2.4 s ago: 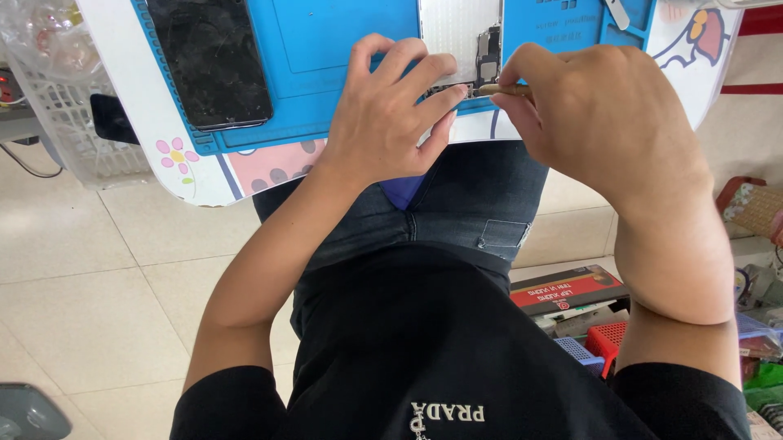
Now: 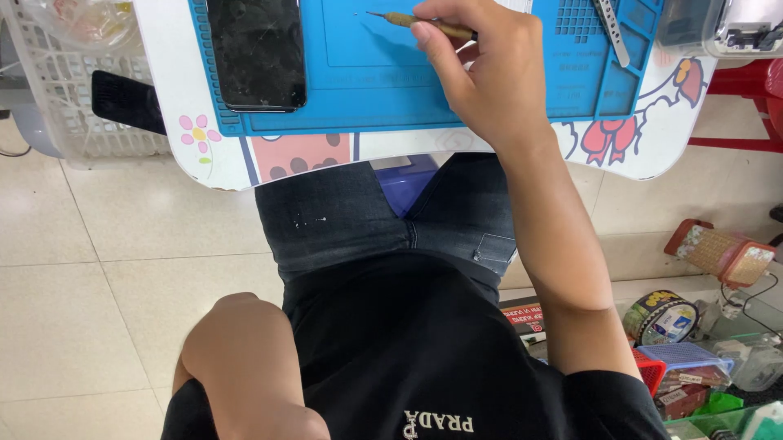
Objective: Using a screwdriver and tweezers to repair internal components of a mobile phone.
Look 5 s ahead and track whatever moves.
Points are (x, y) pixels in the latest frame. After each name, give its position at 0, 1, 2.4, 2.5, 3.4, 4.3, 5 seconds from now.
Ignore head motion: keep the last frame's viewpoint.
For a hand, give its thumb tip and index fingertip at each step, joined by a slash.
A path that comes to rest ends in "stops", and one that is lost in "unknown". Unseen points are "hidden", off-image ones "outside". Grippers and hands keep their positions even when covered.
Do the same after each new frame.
gold precision screwdriver: (434, 26) (515, 39) (532, 74) (532, 74) (555, 77) (545, 79) (584, 68)
right hand: (425, 29)/(424, 18) (512, 34)/(513, 28) (519, 69)/(532, 60) (522, 69)/(531, 61) (557, 69)/(556, 65) (539, 73)/(546, 68) (588, 58)/(573, 50)

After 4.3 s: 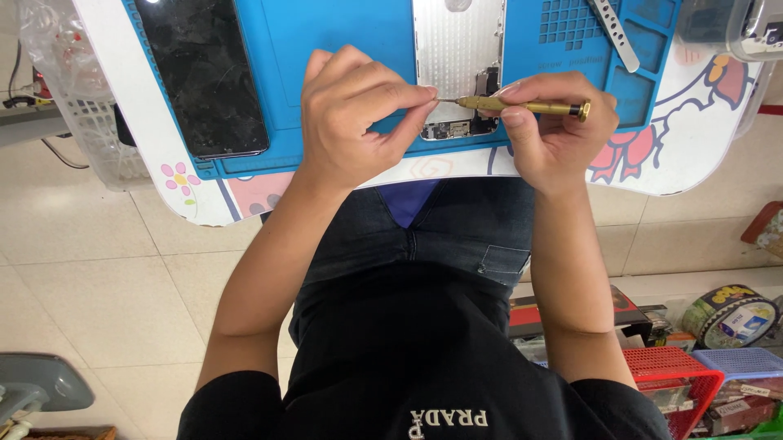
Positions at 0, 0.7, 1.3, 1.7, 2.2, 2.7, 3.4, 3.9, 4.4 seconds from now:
gold precision screwdriver: (519, 106) (557, 98) (529, 126) (519, 137) (514, 136) (504, 144) (484, 140) (481, 142) (479, 144)
left hand: (434, 100)/(426, 98) (416, 124)/(447, 112) (407, 112)/(435, 91) (409, 115)/(434, 96) (405, 126)/(434, 104) (412, 125)/(430, 109) (412, 119)/(430, 107) stops
right hand: (510, 102)/(522, 92) (558, 89)/(546, 76) (487, 123)/(493, 112) (468, 138)/(488, 121) (462, 141)/(486, 120) (448, 140)/(475, 123) (451, 138)/(489, 114) (461, 144)/(493, 145) (463, 155)/(508, 146)

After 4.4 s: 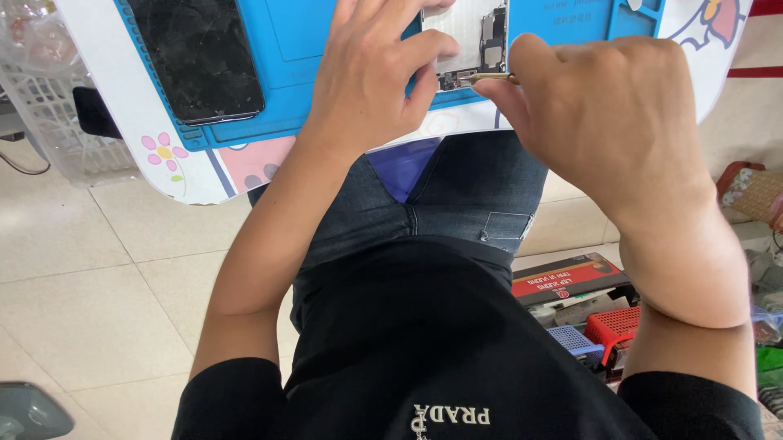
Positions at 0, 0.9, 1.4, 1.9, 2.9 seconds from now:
gold precision screwdriver: (499, 77) (491, 85) (664, 2) outside outside
left hand: (412, 67)/(438, 58) (420, 64)/(435, 62) (413, 62)/(434, 60) (416, 54)/(443, 47) (423, 52)/(453, 39)
right hand: (481, 92)/(531, 74) (489, 86)/(511, 81) (599, 54)/(607, 39) outside outside

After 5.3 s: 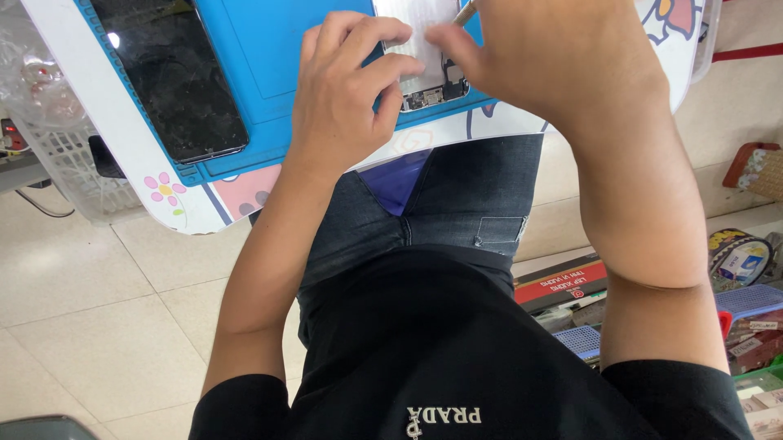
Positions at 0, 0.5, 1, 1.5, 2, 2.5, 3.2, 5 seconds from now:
gold precision screwdriver: (466, 12) (492, 7) (516, 3) outside outside (532, 7) (496, 12) (474, 21)
left hand: (385, 83)/(408, 79) (386, 83)/(409, 81) (389, 79)/(412, 71) (427, 84)/(458, 37) (427, 86)/(455, 43) (425, 76)/(450, 39) (420, 77)/(450, 40) (413, 77)/(444, 49)

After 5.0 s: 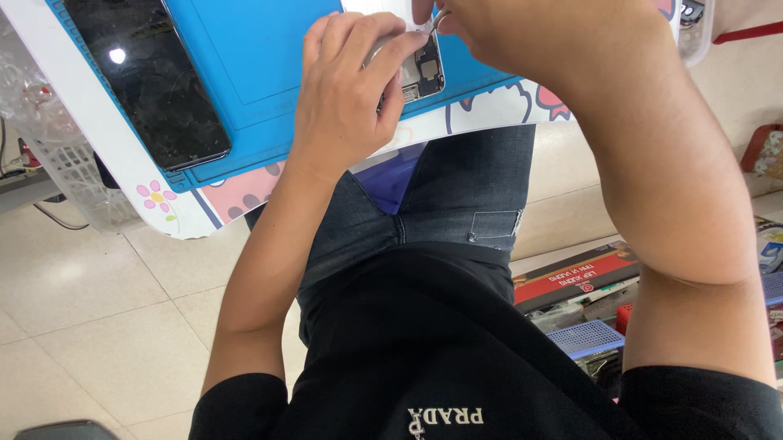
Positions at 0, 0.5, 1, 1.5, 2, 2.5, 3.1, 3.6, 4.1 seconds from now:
gold precision screwdriver: (442, 15) (476, 10) (510, 5) (499, 21) (499, 14) outside (488, 13) (488, 17) (456, 34)
left hand: (387, 75)/(414, 45) (388, 70)/(417, 39) (389, 71)/(418, 28) (391, 72)/(423, 41) stops

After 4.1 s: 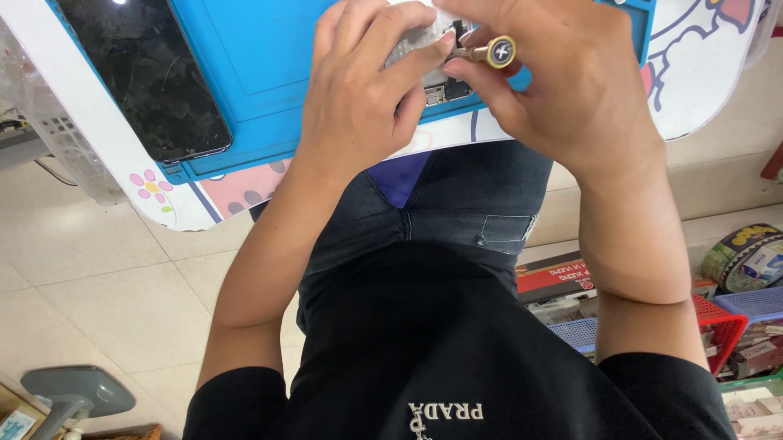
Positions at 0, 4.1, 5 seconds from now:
gold precision screwdriver: (480, 54) hidden (537, 62)
left hand: (404, 81)/(441, 48) (393, 69)/(430, 58) (402, 78)/(438, 45)

